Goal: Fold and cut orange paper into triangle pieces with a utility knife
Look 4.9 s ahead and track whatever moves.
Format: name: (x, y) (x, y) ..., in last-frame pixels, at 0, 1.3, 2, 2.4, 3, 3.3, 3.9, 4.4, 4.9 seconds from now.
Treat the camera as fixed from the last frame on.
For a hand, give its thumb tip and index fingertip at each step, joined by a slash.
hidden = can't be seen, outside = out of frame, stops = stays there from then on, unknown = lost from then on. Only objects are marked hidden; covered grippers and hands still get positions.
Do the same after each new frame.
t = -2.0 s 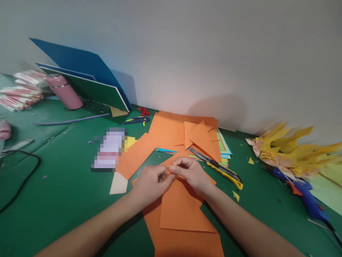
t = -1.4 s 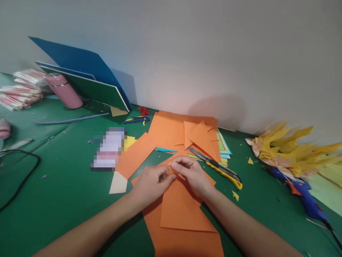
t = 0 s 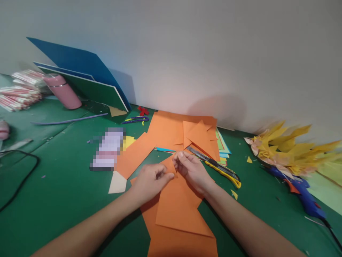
folded orange paper: (179, 201) (167, 165) (173, 142) (181, 133) (165, 150) (165, 150) (165, 149) (165, 149) (164, 153)
left hand: (170, 174)/(157, 181) (142, 137)/(136, 140) (148, 144)/(141, 142) (153, 151)/(145, 143) (164, 157)/(159, 156) (168, 161)/(157, 163) (155, 151)/(147, 158) (159, 150)/(148, 164) (146, 139)/(143, 145)
right hand: (179, 152)/(176, 162) (190, 156)/(193, 162) (174, 160)/(175, 155) (186, 151)/(189, 150) (189, 147)/(180, 157) (178, 154)/(181, 164) (177, 155)/(180, 167) stops

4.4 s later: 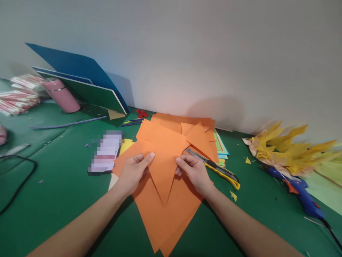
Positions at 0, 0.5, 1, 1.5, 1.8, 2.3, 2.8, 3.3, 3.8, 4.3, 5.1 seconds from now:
folded orange paper: (164, 152) (162, 155) (167, 150) (158, 179) (159, 186) (164, 190) (166, 176) (166, 172) (167, 172) (170, 170) (167, 171)
left hand: (157, 153)/(147, 167) (144, 142)/(141, 148) (145, 143)/(141, 150) (132, 145)/(138, 159) (154, 164)/(149, 180) (160, 173)/(162, 178) (158, 173)/(161, 177) (161, 174)/(164, 164) (157, 176)/(165, 174) (161, 179)/(167, 180) (160, 173)/(167, 178)
right hand: (175, 158)/(178, 169) (175, 158)/(179, 171) (185, 152)/(184, 157) (185, 166)/(176, 169) (182, 172)/(174, 177) (183, 172)/(174, 180) (175, 183)/(176, 189) (170, 170)/(184, 174) (170, 171)/(185, 173) (177, 171)/(183, 172) (183, 179)/(170, 183)

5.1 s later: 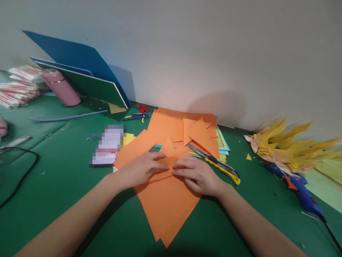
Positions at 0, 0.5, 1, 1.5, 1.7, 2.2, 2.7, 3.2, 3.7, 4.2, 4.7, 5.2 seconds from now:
left hand: (161, 167)/(168, 172) (161, 167)/(168, 171) (161, 167)/(168, 171) (161, 168)/(167, 172) (161, 168)/(166, 173) (151, 172)/(162, 175) (147, 173)/(161, 177) (150, 173)/(163, 176) (151, 166)/(164, 170) (154, 165)/(166, 169) (159, 173)/(164, 169) (157, 175)/(165, 170)
right hand: (184, 173)/(171, 177) (181, 172)/(172, 175) (186, 172)/(174, 176) (177, 177)/(170, 179) (171, 181)/(163, 181) (167, 185)/(150, 182) (166, 187)/(144, 184) (161, 192)/(140, 184) (150, 193)/(141, 182) (148, 200)/(140, 182) (163, 200)/(156, 185) (191, 180)/(182, 173)

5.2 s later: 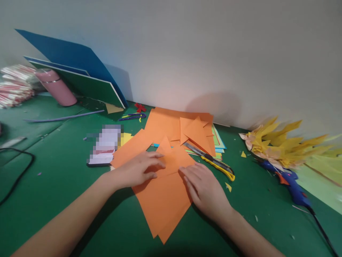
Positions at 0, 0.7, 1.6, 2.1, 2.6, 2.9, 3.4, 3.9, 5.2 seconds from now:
yellow and black utility knife: (213, 161) (213, 161) (213, 161) (213, 161) (213, 161) (208, 159) (201, 163) (203, 166) (202, 170)
left hand: (154, 174)/(162, 169) (156, 176)/(166, 170) (156, 176)/(166, 173) (144, 181)/(161, 176) (143, 188)/(159, 175) (147, 174)/(157, 176) (147, 172)/(161, 174) (146, 172)/(168, 170) (154, 178)/(168, 166)
right hand: (188, 177)/(178, 172) (180, 182)/(170, 172) (191, 172)/(184, 172) (178, 185)/(167, 176) (180, 183)/(169, 176) (205, 161)/(200, 155) (204, 166)/(191, 158) (196, 168)/(184, 165) (197, 171)/(184, 170)

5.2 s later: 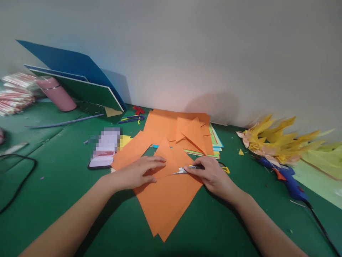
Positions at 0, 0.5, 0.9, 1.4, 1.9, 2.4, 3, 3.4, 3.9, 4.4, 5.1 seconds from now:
yellow and black utility knife: (200, 168) (198, 169) (196, 169) (192, 173) (180, 179) (174, 181) (169, 184) (162, 194) (197, 153) (203, 155) (203, 155)
left hand: (154, 179)/(167, 166) (153, 179)/(166, 166) (153, 180)/(166, 166) (154, 176)/(167, 166) (152, 168)/(166, 165) (154, 169)/(167, 167) (154, 173)/(168, 169) (158, 173)/(167, 167) (159, 171)/(162, 160) (163, 173)/(162, 161) (160, 170)/(168, 158)
right hand: (196, 170)/(183, 169) (192, 172)/(181, 170) (190, 173)/(179, 172) (184, 177)/(177, 175) (178, 182)/(169, 179) (172, 184)/(164, 181) (166, 187)/(159, 184) (162, 200)/(153, 198) (203, 162)/(190, 152) (176, 174)/(168, 160) (183, 166)/(183, 147)

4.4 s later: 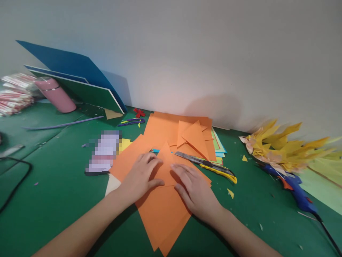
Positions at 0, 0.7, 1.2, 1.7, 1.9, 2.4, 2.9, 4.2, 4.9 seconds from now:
folded orange paper: (166, 171) (169, 167) (170, 163) (193, 146) (206, 138) stops
orange paper strip: hidden hidden hidden (141, 158) (137, 157) (130, 156) stops
orange paper sheet: (165, 201) (165, 201) (165, 201) (165, 201) (165, 201) (165, 201) (168, 195) (171, 184) (173, 198)
left hand: (164, 180)/(163, 166) (161, 177)/(169, 164) (159, 172)/(161, 177) (142, 151)/(144, 141) (140, 150)/(142, 140) (162, 168)/(161, 161) (163, 179)/(165, 165) (158, 166)/(156, 156) (165, 167)/(166, 175)
right hand: (178, 182)/(169, 166) (185, 173)/(185, 153) (178, 179)/(176, 183) (203, 158)/(202, 151) (200, 160)/(203, 143) (200, 167)/(195, 169) (192, 168)/(190, 165) (199, 162)/(212, 150) (184, 179)/(182, 176)

